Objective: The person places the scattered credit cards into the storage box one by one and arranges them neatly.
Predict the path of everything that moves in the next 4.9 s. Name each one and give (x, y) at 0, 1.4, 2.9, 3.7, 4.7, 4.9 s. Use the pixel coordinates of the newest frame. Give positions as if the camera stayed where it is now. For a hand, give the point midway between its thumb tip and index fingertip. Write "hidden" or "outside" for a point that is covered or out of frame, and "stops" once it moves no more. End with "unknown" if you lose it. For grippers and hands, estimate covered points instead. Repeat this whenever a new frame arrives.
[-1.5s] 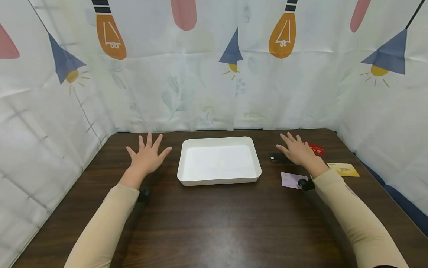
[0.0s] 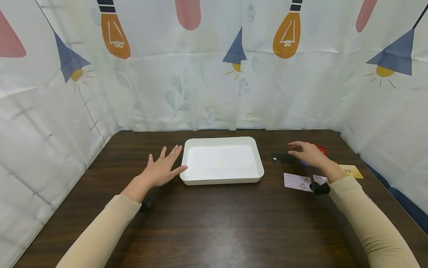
right hand: (284, 150) (290, 160) stops

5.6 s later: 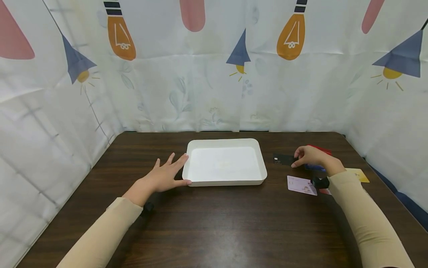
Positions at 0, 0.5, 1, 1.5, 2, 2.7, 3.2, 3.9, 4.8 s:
black credit card: (286, 159) (286, 159) (285, 159) (287, 157) (289, 156) (282, 145) (266, 141) (243, 145) (220, 151)
right hand: (289, 163) (290, 163) (290, 162) (293, 156) (295, 153) (287, 142) (272, 139) (249, 142) (226, 149)

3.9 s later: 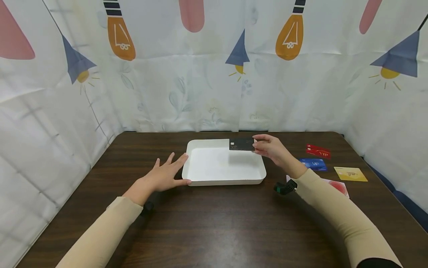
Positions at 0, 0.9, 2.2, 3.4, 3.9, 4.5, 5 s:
black credit card: (242, 144) (219, 151) (207, 149) (206, 152) stops
right hand: (249, 141) (225, 148) (211, 146) (207, 147) (205, 152) (205, 152) (203, 155)

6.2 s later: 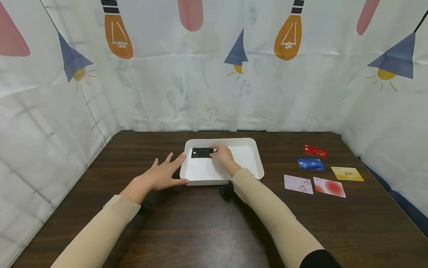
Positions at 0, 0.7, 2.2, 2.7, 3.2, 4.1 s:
right hand: (203, 152) (206, 150) (259, 162) (281, 174) (299, 188) (303, 189)

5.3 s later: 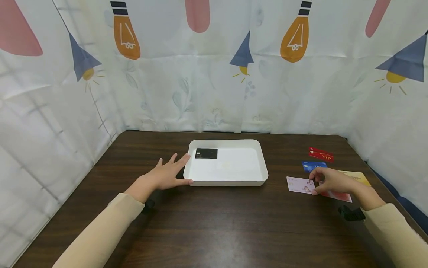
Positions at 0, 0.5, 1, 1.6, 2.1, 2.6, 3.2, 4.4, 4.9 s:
lavender floral card: (301, 185) (300, 184) (302, 183) (302, 183) (302, 180) (301, 177) (297, 172) (277, 162) (262, 159)
right hand: (307, 189) (307, 187) (307, 188) (308, 185) (309, 180) (309, 175) (305, 171) (287, 160) (271, 158)

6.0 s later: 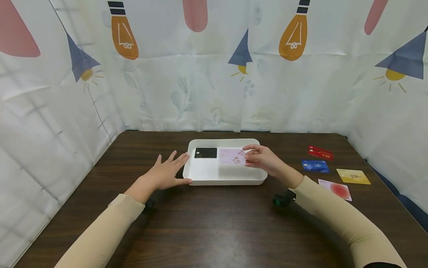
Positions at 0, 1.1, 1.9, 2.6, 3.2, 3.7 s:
lavender floral card: (232, 157) (213, 162) (208, 161) (206, 162) stops
right hand: (238, 154) (217, 159) (210, 159) (207, 158) (207, 164) (206, 167)

